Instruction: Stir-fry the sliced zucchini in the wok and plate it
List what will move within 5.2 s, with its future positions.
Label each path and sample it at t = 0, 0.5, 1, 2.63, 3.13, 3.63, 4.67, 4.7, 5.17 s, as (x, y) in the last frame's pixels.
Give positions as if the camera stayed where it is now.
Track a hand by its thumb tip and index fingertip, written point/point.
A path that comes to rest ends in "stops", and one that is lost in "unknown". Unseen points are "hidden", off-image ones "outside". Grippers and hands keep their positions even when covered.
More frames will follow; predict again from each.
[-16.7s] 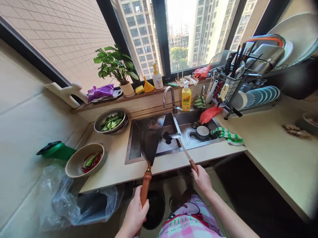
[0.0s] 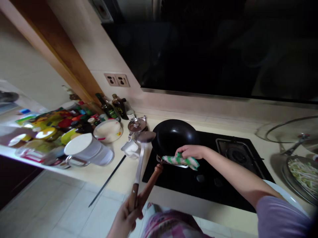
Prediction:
metal spatula with wooden handle: (140, 165) (137, 169) (112, 177) (163, 154) stops
green and white striped cloth: (181, 161) (175, 188) (138, 185) (134, 182) (210, 203) outside outside outside outside
left hand: (145, 202)/(143, 191) (136, 212)/(138, 199) (84, 226)/(81, 228) (124, 182)/(123, 181) unknown
right hand: (186, 159)/(179, 158) (174, 197)/(169, 188) (146, 188)/(143, 188) (128, 193)/(125, 188) (206, 210)/(203, 203) outside outside outside outside

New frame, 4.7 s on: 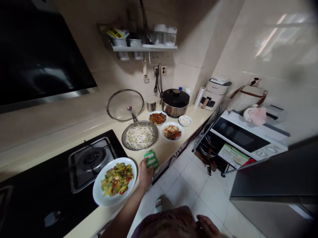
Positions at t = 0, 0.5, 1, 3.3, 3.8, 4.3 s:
green and white striped cloth: (151, 160) (155, 164) hidden (150, 153) (174, 145) (156, 157)
left hand: (154, 165)/(148, 158) (152, 145)/(150, 145) (155, 146)/(153, 145) (166, 200)/(163, 204) (168, 186)/(167, 188) (164, 206)/(162, 208)
right hand: (199, 215)/(196, 217) (191, 168)/(189, 170) (186, 142)/(186, 143) (149, 170)/(144, 167) (181, 152)/(173, 152) (161, 165)/(154, 168)

